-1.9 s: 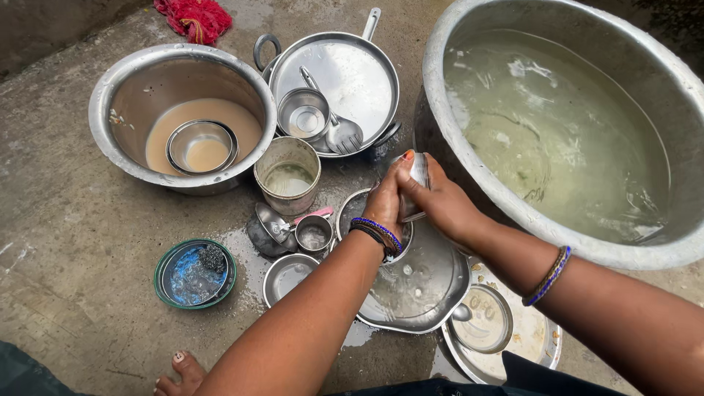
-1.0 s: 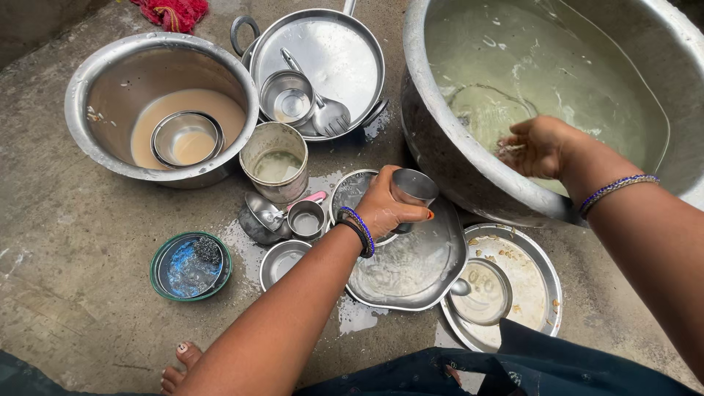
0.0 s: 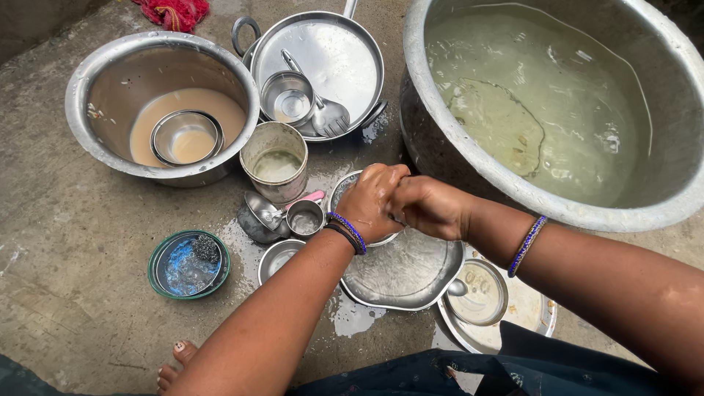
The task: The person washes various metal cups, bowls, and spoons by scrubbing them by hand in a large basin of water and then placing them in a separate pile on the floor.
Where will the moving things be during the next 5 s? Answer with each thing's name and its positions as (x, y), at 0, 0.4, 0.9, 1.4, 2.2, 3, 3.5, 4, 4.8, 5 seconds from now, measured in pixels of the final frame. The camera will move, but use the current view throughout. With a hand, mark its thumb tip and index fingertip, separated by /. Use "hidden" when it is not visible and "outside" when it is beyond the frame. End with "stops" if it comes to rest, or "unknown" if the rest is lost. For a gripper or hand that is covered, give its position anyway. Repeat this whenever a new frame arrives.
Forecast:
steel tumbler: (412, 187) (406, 186) (422, 182) (407, 166) (514, 114) (432, 130) (392, 195) (399, 180) (416, 172) (421, 174)
left hand: (399, 216)/(412, 174) (407, 156)/(399, 153) (404, 164)/(411, 172) (397, 137)/(405, 148) (404, 138)/(402, 177) (392, 128)/(424, 148) (389, 166)/(393, 175) (378, 162)/(400, 170) (403, 143)/(408, 154) (404, 154)/(411, 155)
right hand: (388, 227)/(373, 210) (471, 96)/(474, 108) (513, 107)/(499, 116) (402, 195)/(415, 141) (496, 115)/(532, 94) (426, 145)/(446, 123) (397, 238)/(376, 225) (399, 184)/(396, 189) (525, 135)/(521, 145) (530, 121)/(519, 126)

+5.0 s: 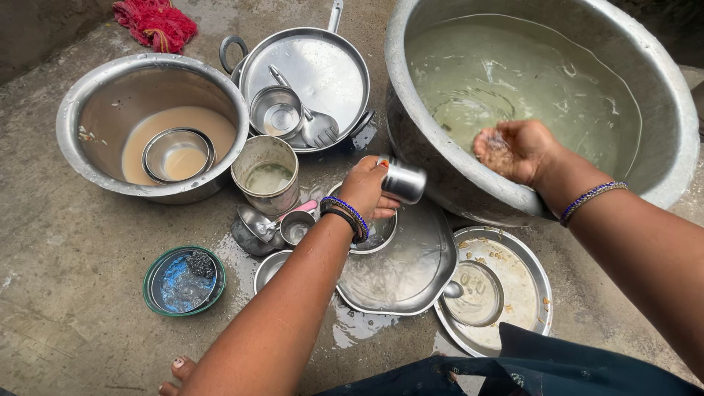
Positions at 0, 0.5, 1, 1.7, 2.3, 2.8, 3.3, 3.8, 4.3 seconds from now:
steel tumbler: (403, 181) (388, 169) (400, 168) (346, 154) outside outside outside outside outside
left hand: (384, 163)/(391, 164) (364, 137)/(381, 157) (377, 140)/(383, 155) (347, 153)/(335, 156) outside outside outside outside outside
right hand: (502, 124)/(491, 129) (385, 208)/(384, 171) (411, 137)/(383, 185) (363, 125)/(351, 158) (114, 319)/(120, 313) outside/(100, 379) (99, 389)/(114, 370) (96, 395)/(111, 377) outside

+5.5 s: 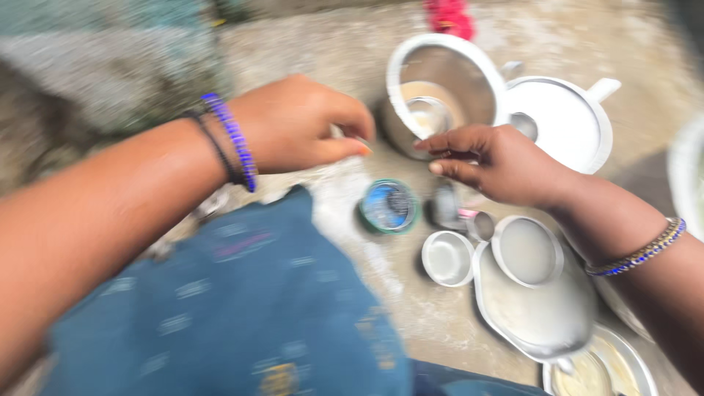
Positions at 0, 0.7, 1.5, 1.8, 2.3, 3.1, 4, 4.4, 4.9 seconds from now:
small steel bowl: (448, 259) (434, 245) (564, 258) (583, 232) (584, 212) (595, 185) (567, 196) (584, 204) (562, 202)
left hand: (357, 154)/(359, 140) (465, 300)/(458, 276) (560, 257)/(557, 256) (587, 205)/(581, 213) (576, 166)/(590, 203) (573, 148)/(569, 185) (563, 180)/(563, 166) (575, 174)/(570, 176) (543, 183)/(545, 176)
right hand: (436, 170)/(422, 148) (584, 224)/(574, 213) outside/(700, 191) outside outside/(699, 182) (611, 159)/(647, 160) outside/(680, 249) (571, 191)/(544, 205) (548, 239)/(533, 215)

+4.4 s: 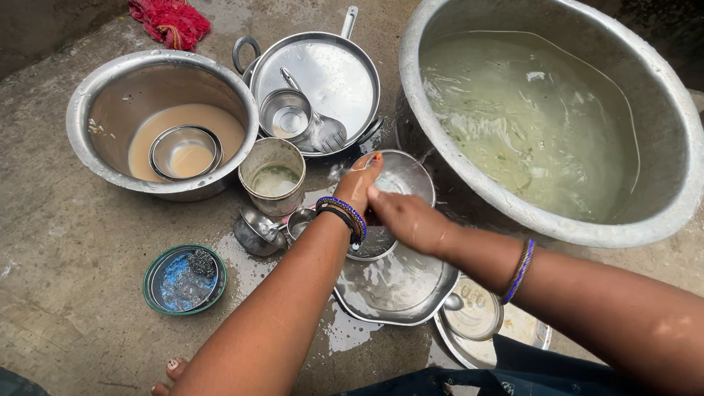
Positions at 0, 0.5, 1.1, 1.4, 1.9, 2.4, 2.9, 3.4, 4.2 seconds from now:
small steel bowl: (397, 185) (386, 186) (384, 193) (392, 155) (386, 173) (388, 182) (405, 179) (490, 157) (469, 116)
left hand: (376, 161)/(378, 159) (364, 174)/(364, 165) (358, 167)/(368, 168) (344, 161)/(390, 158) (369, 148)/(368, 165) (344, 146)/(389, 156) (356, 123)/(362, 168) (397, 138)/(399, 130) (405, 109)/(399, 121)
right hand: (371, 192)/(365, 208) (387, 236)/(366, 218) (379, 226)/(380, 218) (434, 134)/(408, 142) (495, 137)/(483, 149) (395, 171)/(388, 174) (420, 133)/(396, 160) (506, 163)/(508, 174) (503, 123)/(499, 116)

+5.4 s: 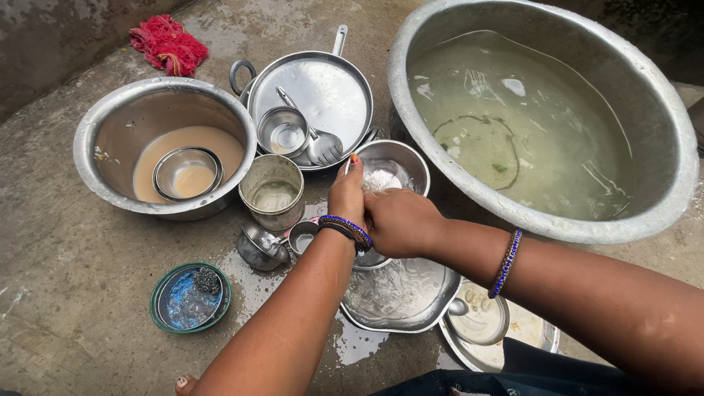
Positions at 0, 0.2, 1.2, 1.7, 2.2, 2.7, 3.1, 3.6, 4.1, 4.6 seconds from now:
small steel bowl: (389, 176) (387, 183) (379, 133) (413, 166) (493, 181) (511, 130) (521, 93) (341, 125) (21, 370) outside
left hand: (353, 156)/(362, 154) (366, 155)/(370, 151) (341, 130)/(363, 147) (378, 131)/(382, 164) (425, 165)/(424, 136) (407, 167)/(410, 147) (397, 167)/(393, 145) (297, 118)/(303, 122) outside outside
right hand: (372, 224)/(374, 198) (384, 225)/(365, 182) (384, 157)/(405, 117) (428, 123)/(413, 147) (505, 184)/(509, 194) (537, 142)/(543, 118) (555, 106)/(553, 58) (373, 130)/(367, 137) (152, 252)/(164, 264) (135, 313)/(148, 313)

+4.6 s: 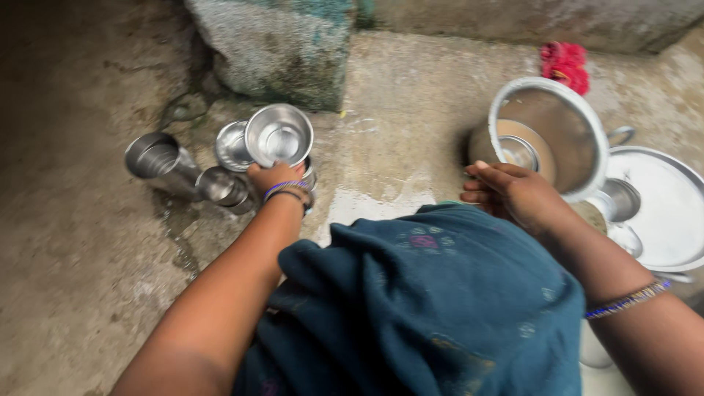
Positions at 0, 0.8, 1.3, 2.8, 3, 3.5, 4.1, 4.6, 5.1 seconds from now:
small steel bowl: (278, 136) (253, 140) (247, 143) hidden hidden hidden hidden hidden hidden
small steel cup: hidden hidden hidden (520, 260) (526, 252) (660, 284) (698, 274) (696, 280) (686, 293)
left hand: (281, 163)/(262, 157) (247, 145)/(230, 145) (256, 124)/(244, 130) (512, 274)/(516, 270) (529, 262)/(528, 264) (687, 268)/(670, 273) (700, 266)/(698, 279) outside outside
right hand: (482, 167)/(468, 174) (451, 165)/(447, 174) (454, 164)/(449, 172) outside/(698, 267) outside outside (692, 306)/outside outside/(689, 267) outside

